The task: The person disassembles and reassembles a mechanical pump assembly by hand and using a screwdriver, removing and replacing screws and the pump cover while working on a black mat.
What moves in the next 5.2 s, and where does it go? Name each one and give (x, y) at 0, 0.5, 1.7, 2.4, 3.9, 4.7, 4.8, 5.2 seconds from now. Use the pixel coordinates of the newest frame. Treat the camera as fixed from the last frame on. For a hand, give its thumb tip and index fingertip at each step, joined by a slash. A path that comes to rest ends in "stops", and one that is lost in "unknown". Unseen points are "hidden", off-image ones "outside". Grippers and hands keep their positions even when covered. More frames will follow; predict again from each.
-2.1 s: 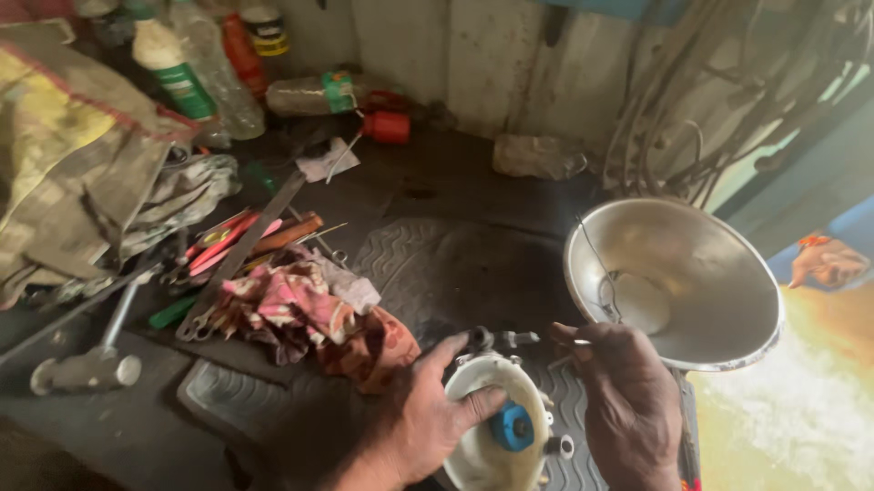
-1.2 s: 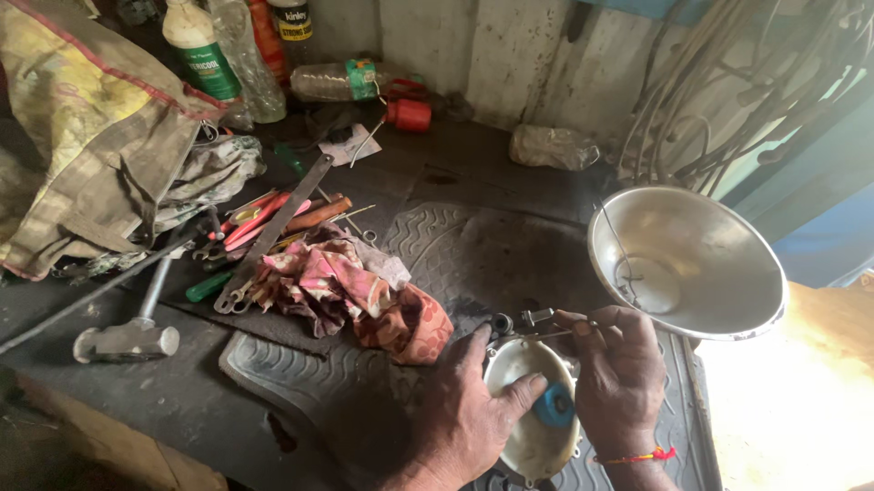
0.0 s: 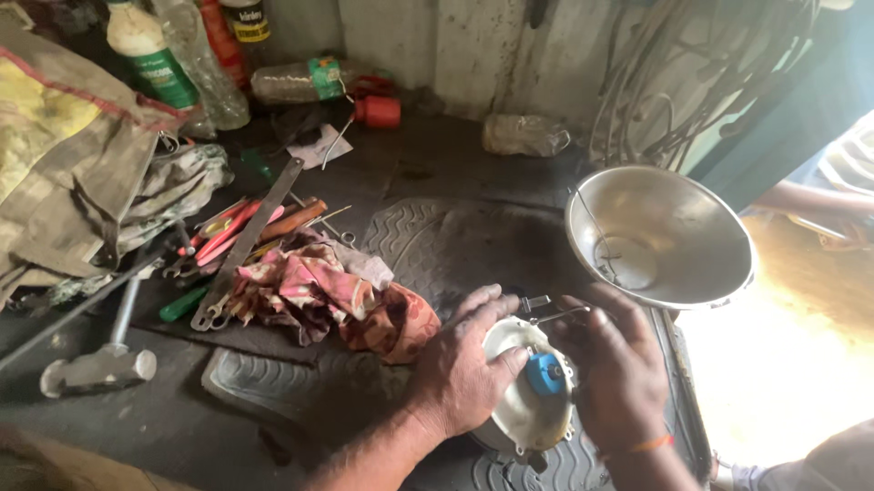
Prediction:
round metal pump body: (513, 389) (498, 392) (485, 386) (479, 381) (500, 356) (500, 356) (500, 356) (486, 352)
white pump cover with blue knob: (530, 383) (527, 389) (519, 391) (515, 385) (528, 365) (528, 365) (528, 365) (505, 362)
thin metal hex key: (560, 315) (565, 305) (559, 324) (539, 306) (581, 294) (685, 276) (644, 282) (501, 306)
left hand: (523, 352)/(508, 302) (528, 323)/(542, 308) (534, 329)/(545, 322) (523, 320)/(532, 311) (550, 315)/(554, 306) (613, 248)/(610, 234) (578, 239)/(583, 221) (496, 371)/(472, 297)
right hand: (598, 313)/(590, 291) (587, 303)/(576, 281) (593, 292)/(583, 282) (568, 303)/(563, 285) (600, 294)/(600, 277) (685, 280)/(699, 260) (630, 300)/(642, 263) (522, 304)/(528, 276)

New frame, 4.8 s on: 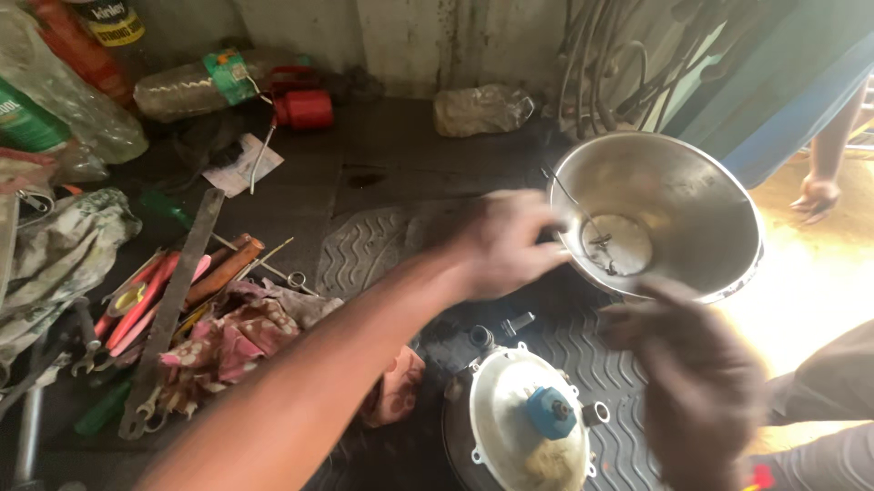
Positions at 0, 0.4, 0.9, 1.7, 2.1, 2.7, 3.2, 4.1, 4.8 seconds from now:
round metal pump body: (500, 413) (484, 421) (491, 432) (494, 439) (489, 440) (486, 442) (486, 444) (492, 438) (497, 433)
white pump cover with blue knob: (533, 420) (507, 428) (514, 438) (517, 445) (506, 445) (512, 444) (512, 447) (516, 438) (518, 434)
thin metal hex key: (660, 308) (491, 359) (500, 364) (497, 368) (473, 377) (493, 370) (494, 369) (485, 365) hidden
left hand: (568, 254)/(569, 227) (499, 446)/(453, 343) (514, 471)/(461, 348) (514, 480)/(472, 359) (503, 471)/(479, 361) (476, 388)/(479, 370) (485, 394)/(489, 370) (484, 383)/(484, 357) (485, 389)/(487, 364)
right hand: (647, 334)/(653, 283) (517, 354)/(517, 315) (527, 357)/(536, 322) (512, 353)/(503, 338) (508, 389)/(484, 363) (527, 356)/(519, 352) (524, 340)/(511, 332) (544, 348)/(528, 313) (516, 351)/(525, 292)

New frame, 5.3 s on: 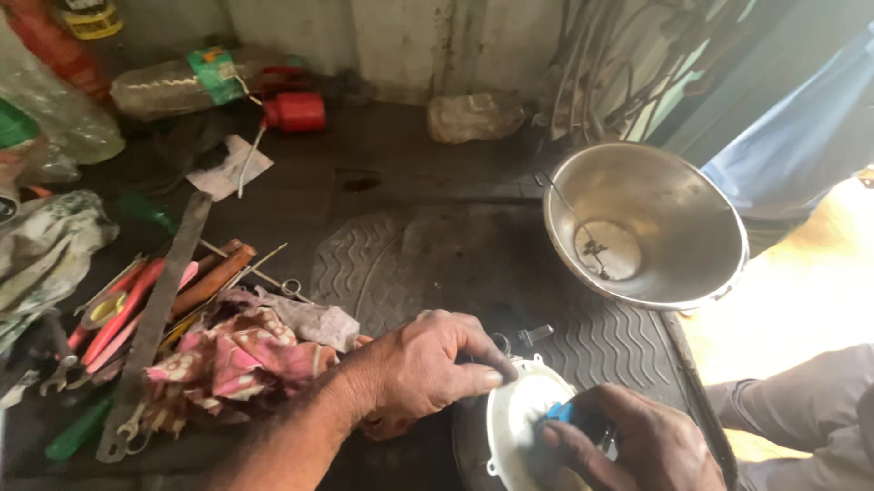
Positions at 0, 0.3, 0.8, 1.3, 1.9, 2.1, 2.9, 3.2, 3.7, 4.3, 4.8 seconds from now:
white pump cover with blue knob: (539, 428) (539, 423) (539, 424) (536, 425) (516, 420) (532, 422) (669, 444) (664, 454) (682, 459) stops
black rubber diaphragm with metal disc: hidden hidden hidden hidden hidden hidden (540, 433) (540, 433) (553, 442) (537, 482) (528, 460)
left hand: (502, 385)/(509, 372) (510, 384)/(516, 357) (504, 392)/(483, 371) (501, 386)/(509, 369) (601, 248)/(585, 232) (603, 256)/(606, 226) outside/(473, 396) (493, 426)/(465, 366) (518, 387)/(501, 377) outside (526, 427)/(514, 393)
right hand: (558, 434)/(574, 416) (550, 423)/(566, 404) (547, 424)/(561, 401) (544, 424)/(555, 398) (514, 429)/(537, 401) (539, 415)/(555, 400) (680, 436)/(693, 425) (662, 431)/(682, 408) (567, 385)/(554, 371) (592, 444)/(584, 421) (585, 470)/(568, 399)

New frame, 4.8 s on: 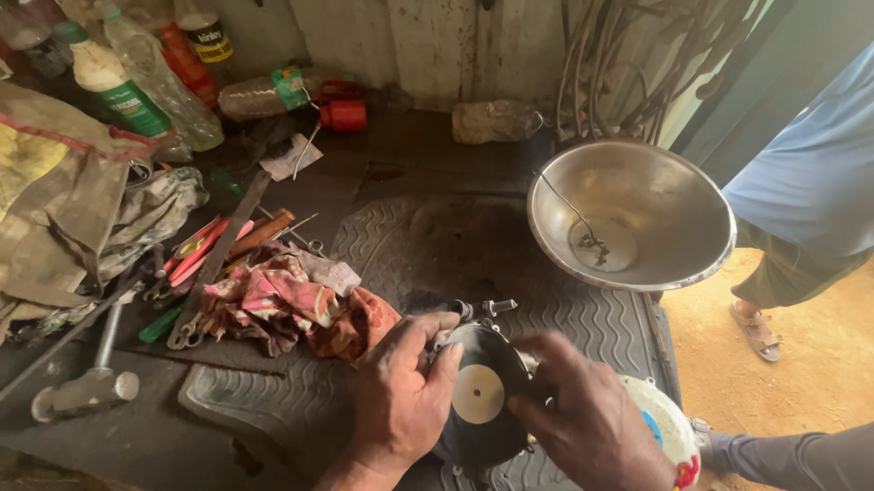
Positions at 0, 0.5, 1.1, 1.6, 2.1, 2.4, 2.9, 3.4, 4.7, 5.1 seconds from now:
round metal pump body: (475, 398) (468, 374) (470, 364) (467, 374) (463, 375) (472, 375) (467, 378) (471, 371) (506, 360) (513, 358)
black rubber diaphragm with metal disc: (478, 394) (473, 360) (481, 343) (483, 358) (525, 162) (418, 267) stops
left hand: (457, 345)/(452, 317) (448, 415)/(465, 381) (453, 390)/(456, 328) (458, 423)/(428, 298) (445, 422)/(412, 302) (439, 354)/(418, 286) (453, 329)/(448, 333) (457, 324)/(422, 313) (508, 335)/(475, 305) (520, 330)/(476, 302)
right hand: (517, 402)/(518, 348) (507, 425)/(485, 410) (499, 401)/(497, 370) (482, 412)/(478, 405) (494, 202)/(498, 196) (526, 288)/(544, 275) (662, 489)/(666, 472) (506, 490)/(509, 398) (515, 454)/(502, 357) (512, 452)/(503, 392)

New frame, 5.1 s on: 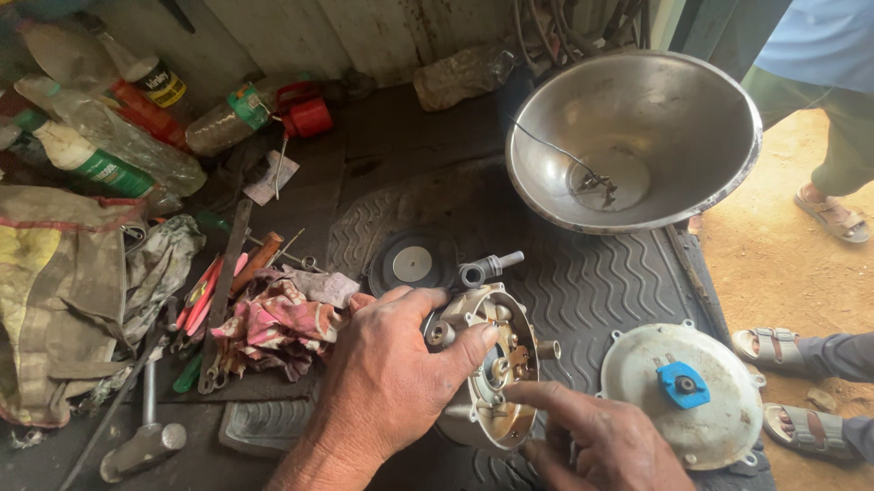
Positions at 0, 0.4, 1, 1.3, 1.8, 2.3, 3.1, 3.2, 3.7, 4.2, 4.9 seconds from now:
round metal pump body: (489, 368) (489, 372) (492, 375) (451, 353) (469, 396) (480, 411) (472, 392) stops
left hand: (492, 333)/(448, 308) (502, 335)/(455, 309) (489, 342)/(453, 316) (433, 310)/(409, 257) (499, 451)/(516, 419) (451, 464)/(439, 443) (403, 437)/(408, 408) (385, 431)/(387, 405) (360, 435)/(361, 411) (301, 425)/(299, 404) (211, 379)/(199, 358)
right hand: (534, 451)/(511, 389) (542, 460)/(533, 375) (559, 442)/(559, 412) (594, 477)/(595, 444) (638, 477)/(630, 453) (653, 480)/(628, 433) (520, 399)/(518, 365) (517, 401)/(516, 365) (498, 407)/(487, 379) (509, 407)/(497, 373) (520, 398)/(516, 364)

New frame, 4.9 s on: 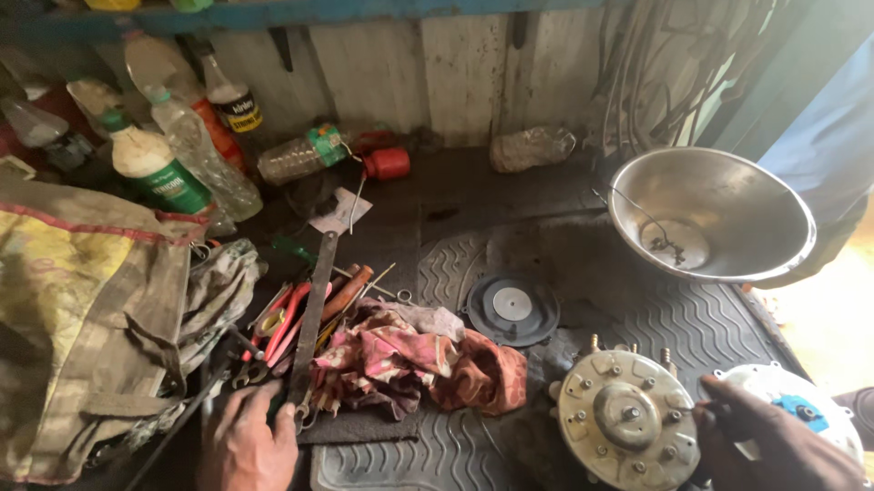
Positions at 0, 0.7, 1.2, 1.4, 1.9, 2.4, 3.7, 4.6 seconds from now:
green screwdriver handle: hidden (157, 372) (223, 384) (319, 377) (411, 352) (310, 356) (630, 436) (648, 404)
yellow-sleeved screwdriver shaft: hidden (215, 349) (329, 397) (434, 416) (514, 417) (521, 457) (478, 423) (478, 423)
left hand: (288, 408)/(275, 383) (246, 401)/(226, 391) (227, 389)/(213, 368) (328, 390)/(324, 359) (414, 354)/(424, 337) (300, 337)/(325, 331) (623, 470)/(622, 415) (644, 422)/(654, 394)
right hand: (704, 415)/(713, 378) (718, 423)/(744, 389) (698, 422)/(708, 382) (686, 427)/(666, 382) (675, 423)/(670, 381) outside (737, 434)/(709, 393) (720, 424)/(701, 403)

